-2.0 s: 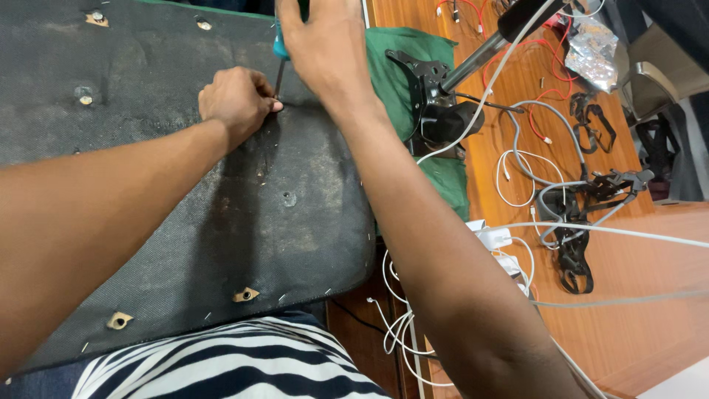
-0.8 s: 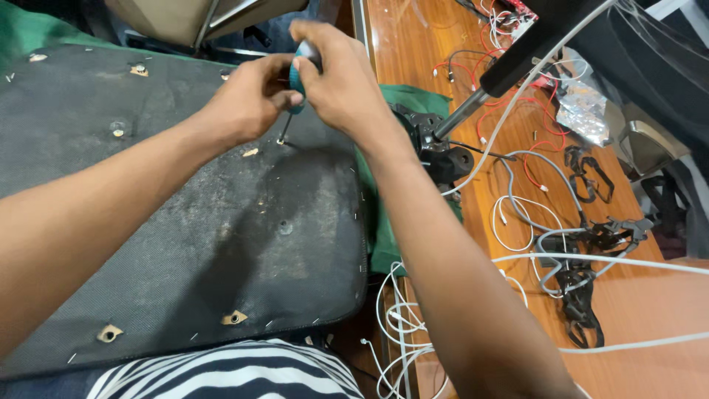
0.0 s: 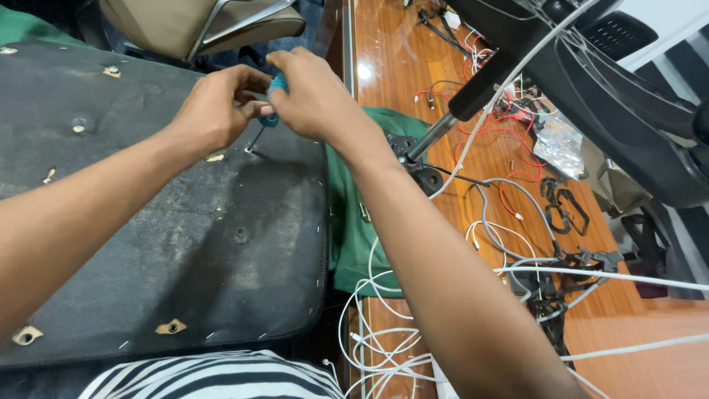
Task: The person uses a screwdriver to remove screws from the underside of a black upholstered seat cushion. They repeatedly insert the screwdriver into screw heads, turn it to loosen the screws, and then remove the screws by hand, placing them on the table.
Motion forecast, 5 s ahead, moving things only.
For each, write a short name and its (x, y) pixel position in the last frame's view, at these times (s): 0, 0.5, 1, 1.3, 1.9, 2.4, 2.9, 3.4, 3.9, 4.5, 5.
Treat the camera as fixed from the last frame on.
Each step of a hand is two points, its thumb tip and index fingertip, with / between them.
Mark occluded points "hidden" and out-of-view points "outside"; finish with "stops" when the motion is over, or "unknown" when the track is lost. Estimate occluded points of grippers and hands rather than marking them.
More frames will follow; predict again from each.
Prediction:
teal-handled screwdriver: (273, 109) (272, 118) (253, 111) (262, 108) (240, 91) (241, 82) (272, 106) (261, 103) (246, 94) stops
left hand: (264, 107)/(266, 83) (239, 173)/(232, 148) (231, 175)/(234, 161) (228, 171)/(232, 160) stops
right hand: (270, 79)/(275, 44) (270, 112)/(274, 91) (246, 50)/(257, 34) (266, 51)/(283, 27) (236, 61)/(246, 27) (233, 66)/(242, 34) (282, 73)/(294, 44) (263, 72)/(273, 41) (247, 67)/(254, 31) (254, 72)/(255, 35) (254, 79)/(253, 36)

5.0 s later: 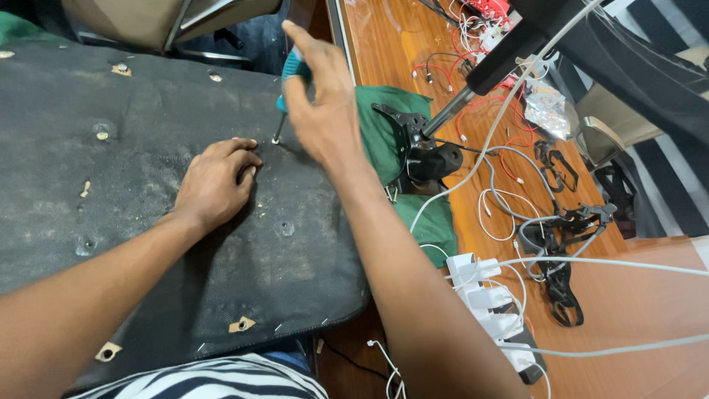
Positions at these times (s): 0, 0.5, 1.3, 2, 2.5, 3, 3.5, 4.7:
teal-handled screwdriver: (287, 91) (290, 97) (291, 86) (287, 96) (286, 93) (315, 190) (294, 235) (292, 232)
left hand: (252, 170)/(256, 164) (250, 179)/(254, 170) (252, 181)/(255, 173) (252, 179)/(256, 171) (250, 179)/(254, 171) (250, 163)/(255, 154) (282, 158)/(269, 150) (279, 148)/(275, 144)
right hand: (292, 73)/(293, 28) (293, 78)/(301, 35) (285, 78)/(297, 35) (279, 82)/(292, 38) (286, 86)/(299, 44) (331, 130)/(330, 113) (305, 179)/(302, 167) (305, 177)/(304, 162)

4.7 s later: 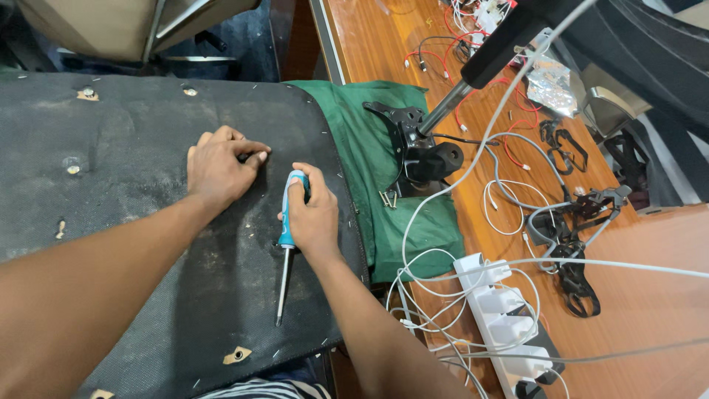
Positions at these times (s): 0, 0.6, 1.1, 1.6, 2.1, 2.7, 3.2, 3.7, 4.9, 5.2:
left hand: (268, 154)/(264, 149) (255, 138)/(247, 152) (237, 154)/(243, 130) (229, 153)/(244, 128) (229, 155)/(241, 125) (227, 151)/(224, 106) (232, 154)/(223, 103) (233, 155)/(232, 111) (231, 159)/(244, 133) (229, 160)/(242, 128)
right hand: (295, 181)/(294, 166) (272, 177)/(279, 165) (259, 176)/(291, 134) (259, 188)/(287, 136) (261, 190)/(286, 137) (261, 190)/(289, 137) (261, 191)/(285, 137) (261, 191)/(286, 138) stops

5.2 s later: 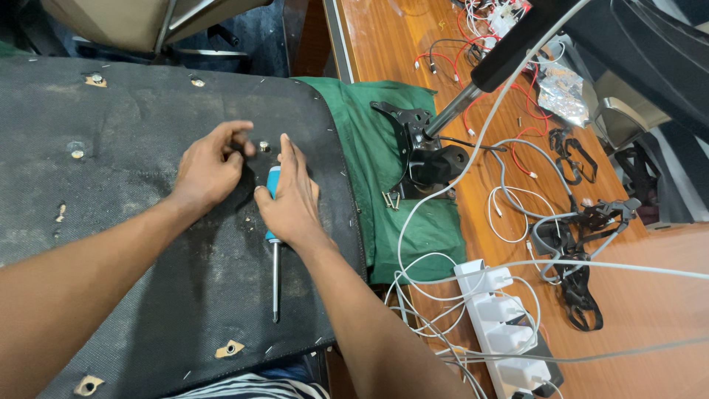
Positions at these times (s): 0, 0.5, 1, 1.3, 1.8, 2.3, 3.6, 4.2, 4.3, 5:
left hand: (234, 155)/(248, 124) (234, 154)/(246, 120) (231, 158)/(249, 133) (232, 157)/(252, 135) (244, 166)/(245, 125) (245, 170)/(236, 115) (270, 146)/(262, 144) stops
right hand: (260, 191)/(288, 135) (259, 192)/(291, 133) (258, 192)/(294, 129) (257, 192)/(294, 128) (256, 192)/(293, 128) (258, 191)/(293, 126) (268, 191)/(278, 158) (265, 194)/(274, 159) stops

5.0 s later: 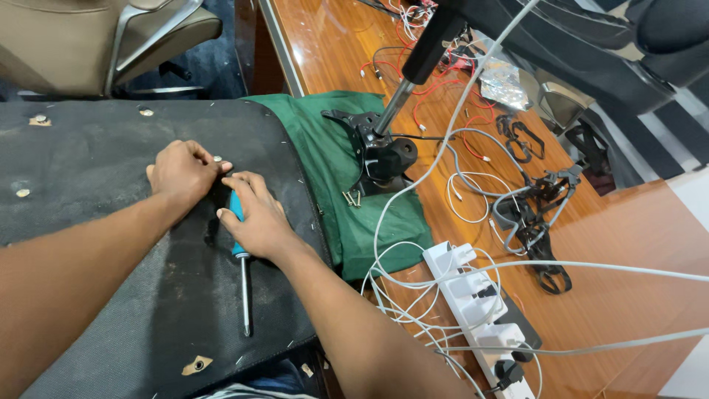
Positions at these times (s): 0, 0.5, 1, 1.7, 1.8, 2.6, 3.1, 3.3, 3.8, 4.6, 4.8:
silver screw: (217, 161) (217, 162) (217, 161) (217, 159) (217, 160) (214, 156) (219, 149) (261, 167) (351, 201) hidden hidden
left hand: (226, 165)/(214, 166) (230, 167)/(220, 162) (229, 166)/(220, 166) (229, 165)/(218, 159) (228, 163)/(219, 161) (228, 161)/(212, 164) (226, 154)/(223, 152) (256, 173)/(253, 164) (317, 192)/(319, 186) (266, 217)/(253, 169) (230, 213)/(212, 164)
right hand: (221, 214)/(227, 179) (221, 217)/(229, 180) (222, 216)/(228, 180) (222, 214)/(228, 178) (222, 214)/(227, 178) (222, 213)/(228, 178) (243, 179)/(262, 151) (262, 175)/(268, 158) (351, 198)/(350, 194) (332, 191)/(326, 181) (299, 183)/(295, 172)

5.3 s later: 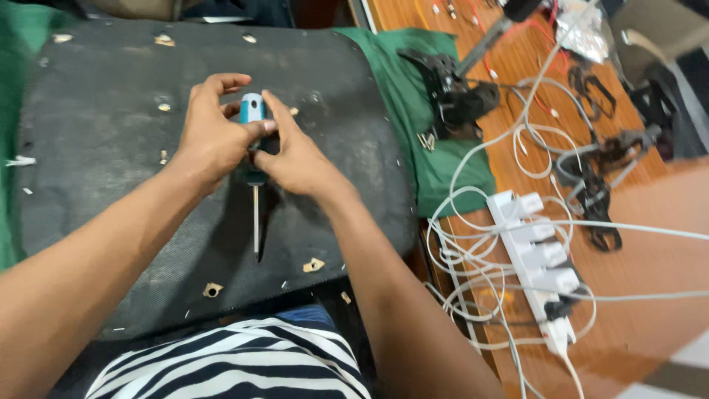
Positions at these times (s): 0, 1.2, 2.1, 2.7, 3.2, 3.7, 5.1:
teal-handled screwdriver: (255, 166) (130, 44) (63, 9) (98, 48) (134, 67) (128, 51) (117, 64)
silver screw: (164, 107) hidden (166, 131) stops
left hand: (266, 125)/(244, 84) (176, 126)/(169, 116) (178, 139)/(165, 125) (158, 145)/(151, 128) (157, 144)/(158, 129) (156, 146)/(155, 128) (170, 136)/(162, 130)
right hand: (255, 158)/(265, 92) (149, 61)/outside (84, 23)/outside (84, 38)/(111, 17) (105, 47)/(135, 22) (157, 64)/(130, 38) (108, 48)/(73, 25)

